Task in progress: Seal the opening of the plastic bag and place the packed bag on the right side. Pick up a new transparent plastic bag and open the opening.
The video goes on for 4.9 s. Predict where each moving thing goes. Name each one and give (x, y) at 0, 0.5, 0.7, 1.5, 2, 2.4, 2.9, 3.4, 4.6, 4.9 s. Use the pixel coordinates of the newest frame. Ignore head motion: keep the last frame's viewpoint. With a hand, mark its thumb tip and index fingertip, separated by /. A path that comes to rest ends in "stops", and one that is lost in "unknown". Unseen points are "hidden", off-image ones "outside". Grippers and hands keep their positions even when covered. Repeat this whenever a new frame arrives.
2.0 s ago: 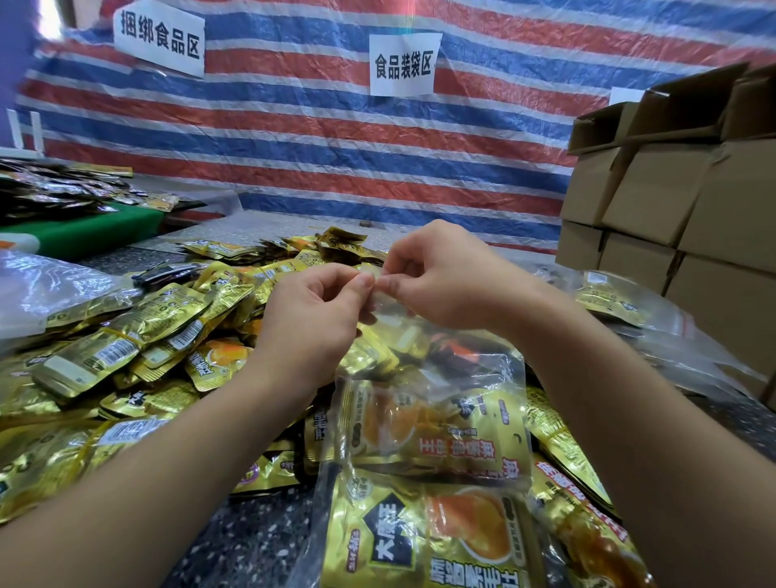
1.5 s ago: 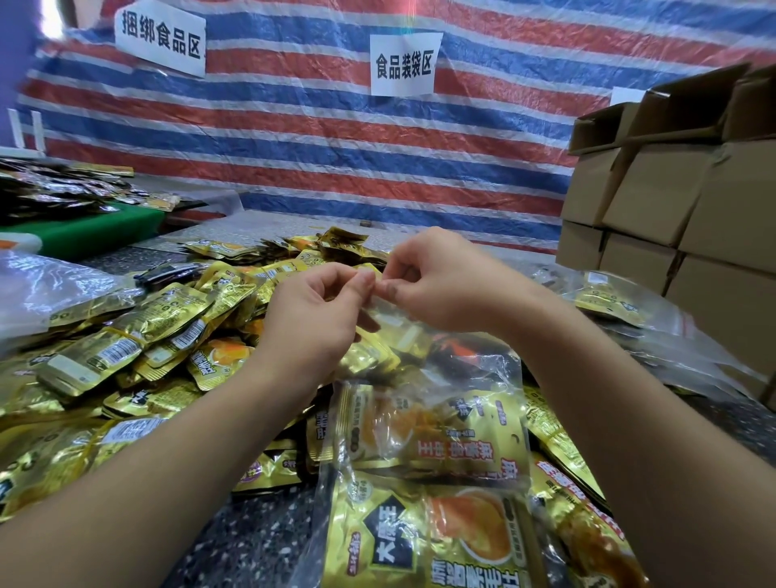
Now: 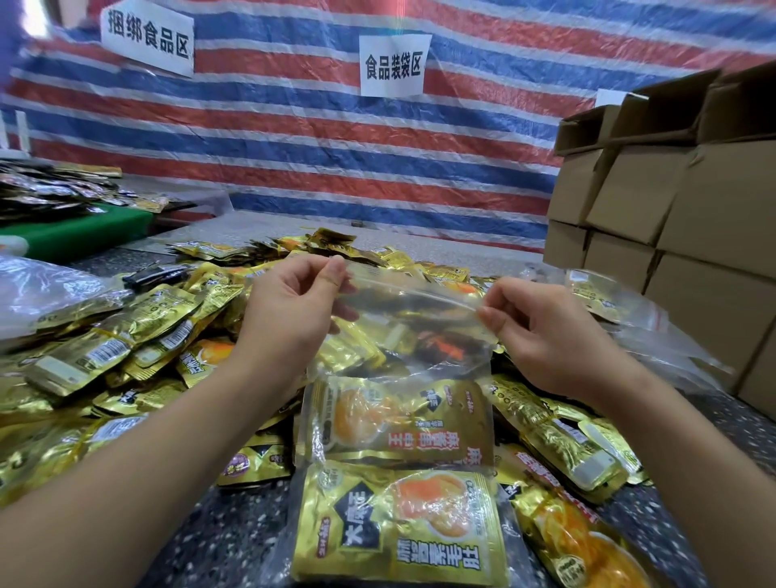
clear zip bag filled with gold packets: (400, 430) (400, 430) (400, 424) (403, 359) (555, 294) (561, 286) (588, 294) stops
clear zip bag with red seal line: hidden hidden hidden hidden hidden hidden hidden hidden (85, 266) (259, 228)
left hand: (335, 258)/(350, 275) (368, 272)/(395, 294) (361, 263)/(389, 283) (289, 208)/(321, 238) (314, 232)/(340, 256) (328, 245)/(351, 268) (340, 268)/(357, 284) (351, 265)/(338, 323) (76, 270)/(50, 288) (284, 229)/(281, 244)
right hand: (476, 311)/(488, 329) (470, 300)/(474, 316) (482, 295)/(481, 318) (429, 362)/(411, 354) (561, 300)/(531, 306) (561, 248)/(535, 255) (548, 278)/(533, 276) (468, 302)/(475, 363) (427, 336)/(438, 366) (428, 336)/(438, 366)

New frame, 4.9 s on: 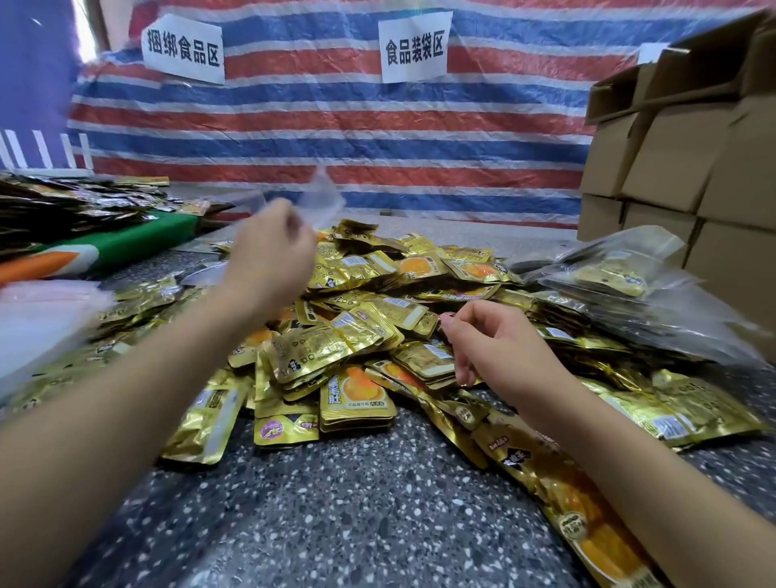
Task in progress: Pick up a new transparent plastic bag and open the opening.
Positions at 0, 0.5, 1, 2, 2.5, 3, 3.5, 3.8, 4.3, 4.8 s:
clear zip bag with red seal line: (285, 224) (430, 277) (398, 250) (503, 284) (498, 295) (492, 287) (476, 299) (467, 300) (459, 296) (470, 287)
left hand: (307, 224)/(305, 237) (382, 273)/(402, 283) (324, 240)/(357, 250) (443, 320)/(424, 326) (450, 348)/(414, 348) (442, 338)/(429, 353) (477, 360)/(445, 269) (422, 314)/(440, 246) (387, 305)/(418, 316) (411, 296)/(398, 312)
right hand: (441, 315)/(451, 342) (456, 320)/(449, 342) (457, 315)/(455, 335) (432, 308)/(427, 325) (428, 321)/(420, 344) (432, 317)/(434, 342) (456, 297)/(468, 338) (472, 299)/(484, 333) (499, 303)/(520, 326) (511, 291)/(513, 310)

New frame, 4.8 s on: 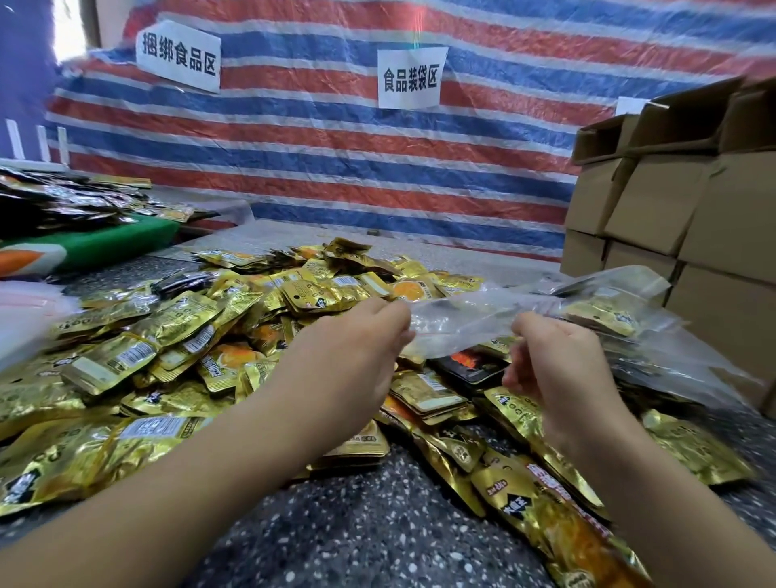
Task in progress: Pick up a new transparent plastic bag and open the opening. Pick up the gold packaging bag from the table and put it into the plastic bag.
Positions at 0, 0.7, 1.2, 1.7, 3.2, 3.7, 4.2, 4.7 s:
clear zip bag with red seal line: (473, 320) (456, 331) (460, 354) (458, 356) (462, 397) (451, 376) (446, 385) (420, 351)
bundle of gold snack packets: (458, 284) (458, 284) (458, 284) (441, 283) hidden (436, 255) hidden (430, 320)
left hand: (414, 327)/(398, 343) (402, 336)/(374, 362) (405, 334)/(362, 367) (408, 337)/(353, 366) (416, 381)/(383, 380) (406, 369)/(387, 369) (411, 349)/(409, 354) (404, 349)/(414, 324)
right hand: (512, 326)/(514, 347) (501, 308)/(478, 323) (490, 293)/(475, 270) (468, 299)/(465, 294) (493, 294)/(476, 269) (517, 274)/(503, 253) (496, 300)/(482, 263) (471, 328)/(451, 306)

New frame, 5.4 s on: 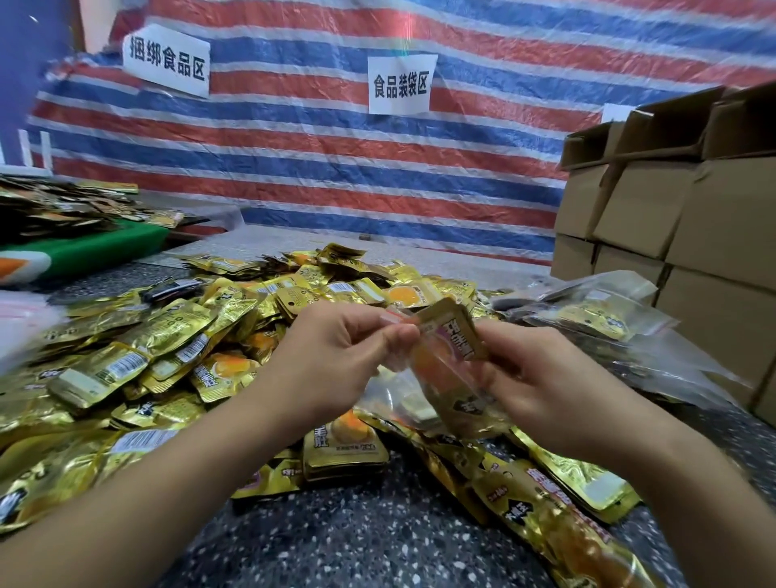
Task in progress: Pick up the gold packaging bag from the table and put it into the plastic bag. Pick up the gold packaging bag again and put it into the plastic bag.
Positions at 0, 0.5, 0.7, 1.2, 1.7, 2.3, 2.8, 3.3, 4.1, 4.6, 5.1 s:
clear zip bag with red seal line: (418, 390) (419, 349) (412, 327) (448, 332) (458, 359) (419, 393) (411, 424) stops
bundle of gold snack packets: (455, 370) (412, 371) (394, 342) (445, 357) (439, 423) (409, 483) (406, 492) (407, 494) (409, 496) (404, 496) (401, 496)
bundle of gold snack packets: (332, 295) (332, 295) (332, 295) (332, 295) (332, 295) (332, 295) (332, 295) (332, 295) (315, 296) (393, 227) (563, 250)
left hand: (413, 329)/(428, 339) (361, 266)/(382, 289) (336, 244)/(366, 275) (412, 304)/(413, 322) (393, 279)/(420, 313) (375, 265)/(396, 275) (383, 330)/(385, 350) (374, 330)/(389, 344) (368, 335)/(371, 361) (363, 314)/(377, 339) (396, 325)/(401, 346)
right hand: (460, 360)/(446, 366) (503, 283)/(492, 275) (461, 318)/(437, 324) (502, 299)/(478, 315) (533, 274)/(501, 288) (491, 305)/(466, 294) (521, 316)/(500, 310) (392, 278)/(363, 265) (312, 317)/(314, 290) (388, 210)/(386, 211) (595, 247)/(561, 249)

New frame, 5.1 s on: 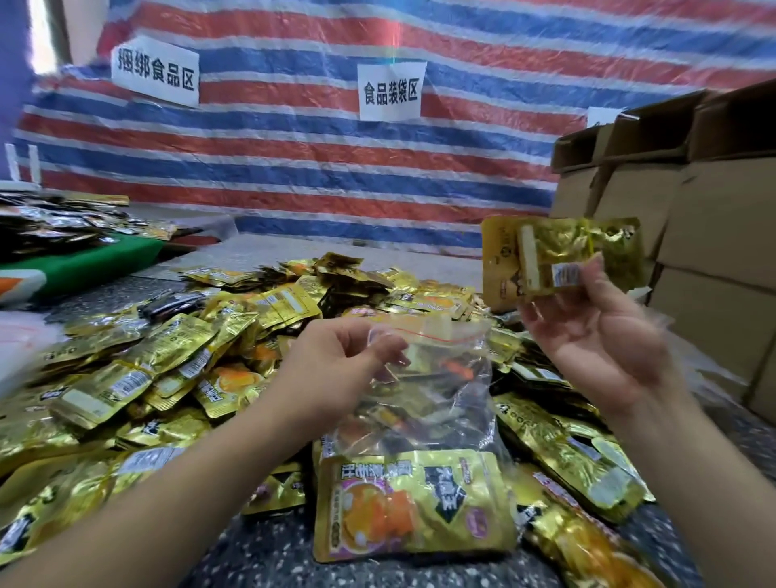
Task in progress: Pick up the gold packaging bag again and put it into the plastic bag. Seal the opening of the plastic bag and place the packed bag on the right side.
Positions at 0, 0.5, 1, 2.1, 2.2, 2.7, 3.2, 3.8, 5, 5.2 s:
clear zip bag with red seal line: (418, 434) (414, 441) (418, 446) (413, 450) (414, 451) (414, 456) (411, 453) (413, 441) stops
bundle of gold snack packets: (412, 504) (412, 507) (413, 513) (413, 519) (414, 521) (413, 529) (410, 528) (411, 528) (415, 543) (417, 546)
bundle of gold snack packets: (563, 259) (522, 285) (512, 300) (495, 309) (481, 322) (459, 345) (442, 375) (418, 384) (417, 442) (417, 443)
left hand: (400, 335)/(406, 355) (413, 343)/(413, 356) (423, 339)/(419, 362) (411, 344)/(439, 338) (414, 343)/(445, 343) (417, 331)/(448, 353) (427, 339)/(439, 364) (366, 285)/(402, 323) (338, 292)/(370, 313) (339, 293)/(371, 310)
right hand: (591, 253)/(558, 256) (526, 300)/(517, 269) (502, 314)/(492, 275) (501, 315)/(487, 282) (483, 334)/(471, 296) (460, 366)/(446, 330) (439, 383)/(453, 379) (457, 315)/(452, 323) (484, 318)/(464, 336) (498, 310)/(465, 321)

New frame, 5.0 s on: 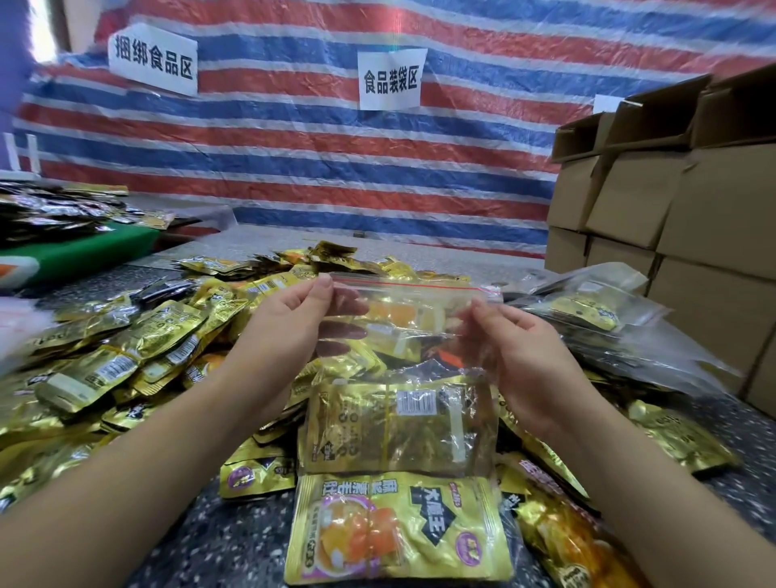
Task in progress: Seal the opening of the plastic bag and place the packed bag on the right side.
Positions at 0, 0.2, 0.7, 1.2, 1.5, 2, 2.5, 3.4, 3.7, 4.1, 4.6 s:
clear zip bag with red seal line: (400, 427) (402, 428) (398, 436) (396, 444) stops
left hand: (323, 277)/(356, 299) (324, 278)/(357, 296) (335, 279)/(347, 290) (336, 280)/(346, 289) (339, 290)/(347, 295) (338, 291)/(344, 299) (341, 298)/(349, 304) (337, 294)/(349, 306) (335, 289)/(343, 299) (345, 294)/(351, 303) (342, 292)/(350, 302)
right hand: (471, 304)/(451, 322) (486, 296)/(453, 308) (403, 263)/(408, 231) (335, 282)/(345, 299) (337, 289)/(345, 303) (336, 292)/(342, 305) (337, 299)/(345, 310) (341, 297)/(342, 309) (347, 297)/(350, 308) (345, 296)/(353, 308) (358, 304)/(374, 320)

